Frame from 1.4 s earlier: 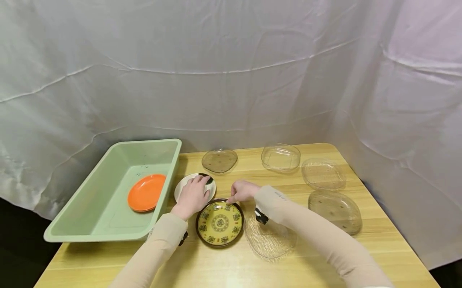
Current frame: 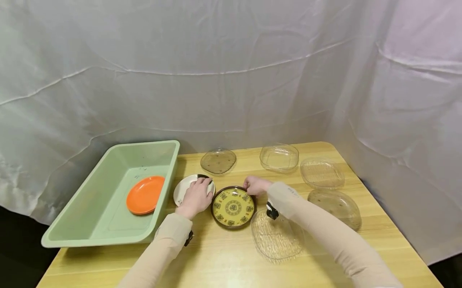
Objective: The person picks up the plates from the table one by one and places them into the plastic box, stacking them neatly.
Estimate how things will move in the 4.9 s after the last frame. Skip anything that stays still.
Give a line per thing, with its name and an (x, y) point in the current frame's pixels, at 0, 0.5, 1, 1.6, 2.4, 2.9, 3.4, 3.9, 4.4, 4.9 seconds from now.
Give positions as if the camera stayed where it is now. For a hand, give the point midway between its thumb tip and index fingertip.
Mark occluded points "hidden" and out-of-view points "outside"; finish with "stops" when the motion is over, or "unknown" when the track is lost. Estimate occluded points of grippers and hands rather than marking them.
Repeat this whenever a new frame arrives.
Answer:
yellow patterned plate with brown rim: (233, 207) (242, 199) (242, 199) (243, 198) (249, 193) (249, 191) (250, 189) (250, 184) (247, 181) (247, 179)
left hand: (214, 184) (215, 183) (219, 183) (220, 183) (223, 180) (225, 177) (225, 176) (225, 173) (223, 169) (222, 167)
right hand: (248, 192) (255, 187) (251, 190) (251, 189) (256, 182) (255, 182) (258, 180) (260, 176) stops

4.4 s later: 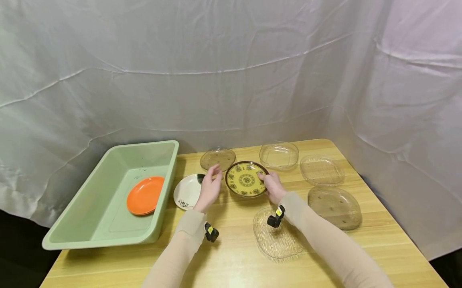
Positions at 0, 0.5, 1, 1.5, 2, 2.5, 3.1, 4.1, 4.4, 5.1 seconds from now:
yellow patterned plate with brown rim: (247, 180) (247, 178) (246, 176) (244, 177) (243, 178) (241, 179) (237, 179) (219, 160) (203, 154) (163, 158)
left hand: (222, 168) (221, 166) (225, 165) (229, 164) (230, 165) (228, 168) (224, 168) (205, 150) (190, 145) (149, 153)
right hand: (258, 174) (259, 173) (258, 171) (255, 170) (253, 170) (253, 171) (258, 168) (252, 168) (249, 168) (240, 172)

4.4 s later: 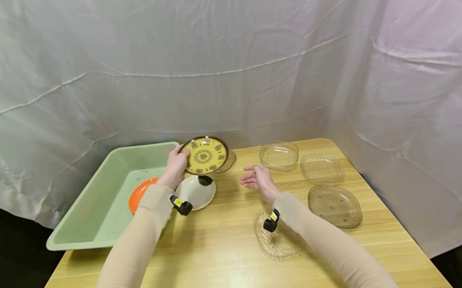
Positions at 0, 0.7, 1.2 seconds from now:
yellow patterned plate with brown rim: (204, 155) (164, 160) (145, 169)
left hand: (190, 146) (150, 154) (131, 167)
right hand: (249, 168) (240, 172) (237, 176)

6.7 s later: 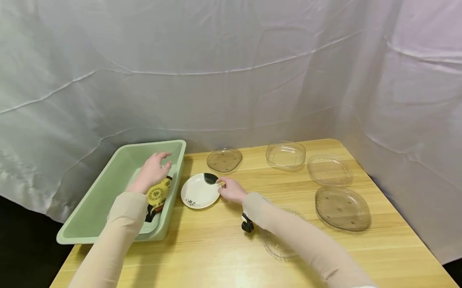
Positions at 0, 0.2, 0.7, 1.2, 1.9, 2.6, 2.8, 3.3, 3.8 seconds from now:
white plate with dark green patch: (201, 190) (201, 191) (202, 191) (212, 190) (229, 190) (230, 190) (229, 190) (236, 192) (242, 190)
left hand: (172, 157) (179, 157) (191, 157) (205, 157) (216, 165) (211, 173) stops
right hand: (219, 186) (216, 188) (218, 190) (230, 191) (248, 188) (245, 185) (245, 185) (249, 180) (253, 176)

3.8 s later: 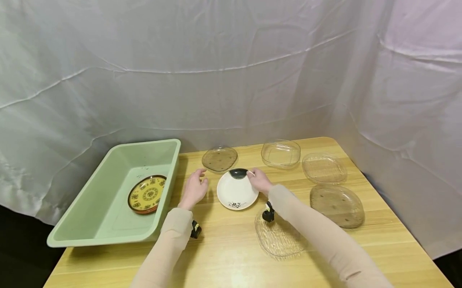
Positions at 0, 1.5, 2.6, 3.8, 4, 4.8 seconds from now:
white plate with dark green patch: (238, 190) (244, 179) (243, 173) (239, 175) (239, 176) (235, 175)
left hand: (208, 173) (213, 165) (220, 161) (226, 163) (225, 164) (222, 164)
right hand: (249, 175) (257, 171) (257, 165) (253, 167) stops

